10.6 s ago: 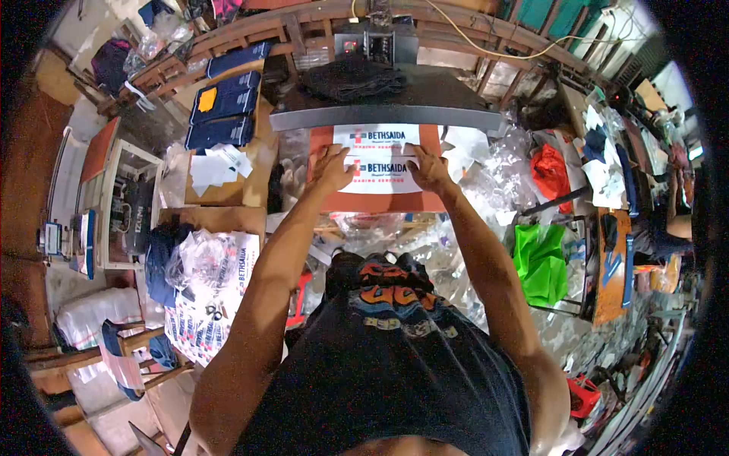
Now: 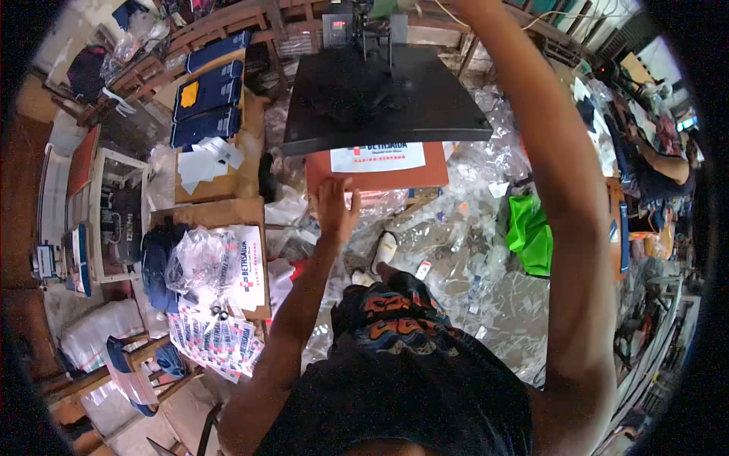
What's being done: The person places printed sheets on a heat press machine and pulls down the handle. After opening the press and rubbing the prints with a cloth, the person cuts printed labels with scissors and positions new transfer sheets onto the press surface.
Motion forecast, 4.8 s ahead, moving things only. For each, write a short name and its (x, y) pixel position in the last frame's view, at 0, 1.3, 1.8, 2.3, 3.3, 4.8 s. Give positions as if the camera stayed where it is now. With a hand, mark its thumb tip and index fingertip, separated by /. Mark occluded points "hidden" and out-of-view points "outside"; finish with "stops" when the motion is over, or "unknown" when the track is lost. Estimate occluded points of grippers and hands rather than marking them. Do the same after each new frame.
heat press top plate with cloth-wrapped handle: hidden (391, 136) (395, 125) (400, 114) (376, 106) (379, 119)

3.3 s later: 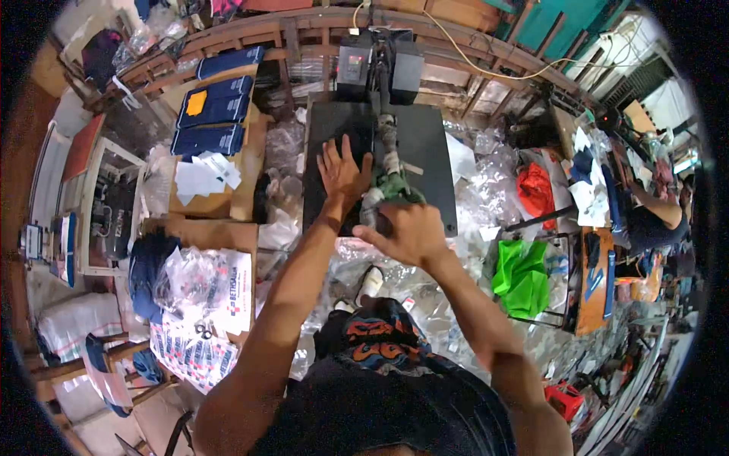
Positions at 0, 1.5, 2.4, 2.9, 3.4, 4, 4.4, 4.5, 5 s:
left hand: (365, 155)/(344, 135) (360, 169)/(346, 141) (354, 181)/(339, 154) stops
right hand: (360, 232)/(391, 223) (361, 214)/(380, 225) (359, 219)/(381, 226) stops

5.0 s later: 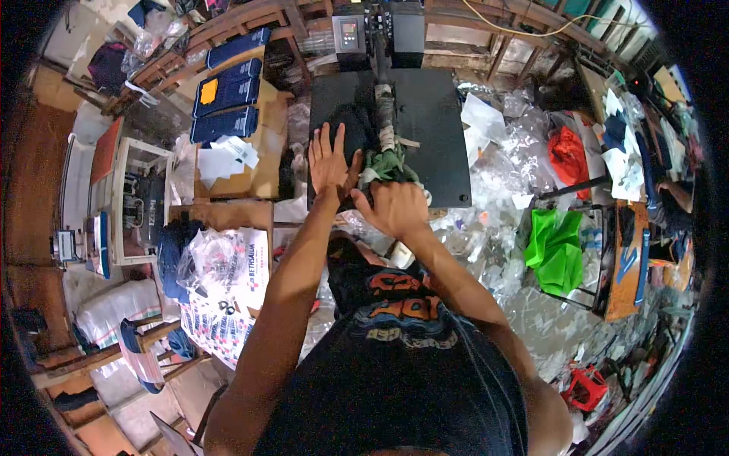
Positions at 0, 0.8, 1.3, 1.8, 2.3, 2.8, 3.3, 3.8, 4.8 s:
black wiping cloth: (627, 226) (627, 226) (627, 226) (627, 226) (633, 225) (638, 225) (643, 225) (562, 234) (343, 185)
right hand: (358, 196)/(381, 197) (358, 196)/(382, 200) (359, 196)/(383, 198) (424, 196)/(422, 195) (539, 281)/(534, 282) (622, 228)/(630, 231) (643, 236)/(643, 239) (559, 246)/(549, 227) (384, 214)/(384, 203)

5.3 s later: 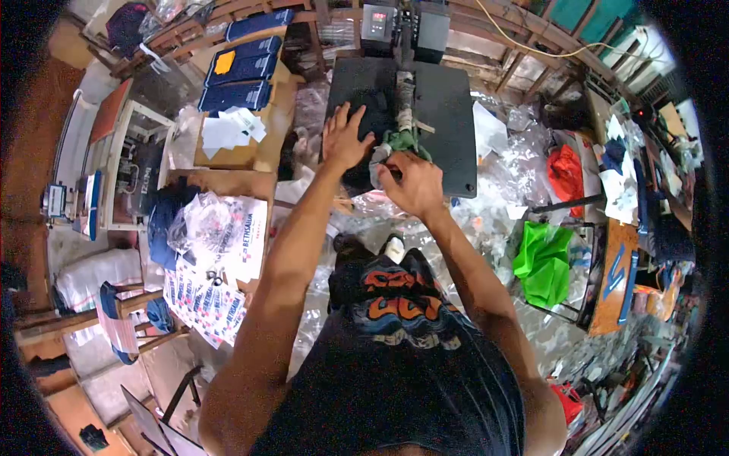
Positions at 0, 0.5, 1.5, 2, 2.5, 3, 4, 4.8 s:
black wiping cloth: (360, 146) (366, 135) (375, 129) (371, 127) hidden hidden (368, 127) (362, 120)
left hand: (371, 134)/(362, 105) (356, 128)/(362, 107) (377, 120)/(365, 102) (379, 126)/(364, 105) unknown
right hand: (384, 168)/(394, 168) (381, 170)/(394, 168) (381, 169)/(394, 166) (381, 168)/(393, 165) (382, 169)/(393, 168) (383, 169)/(393, 169) (371, 172)/(394, 163) (362, 180)/(396, 166)

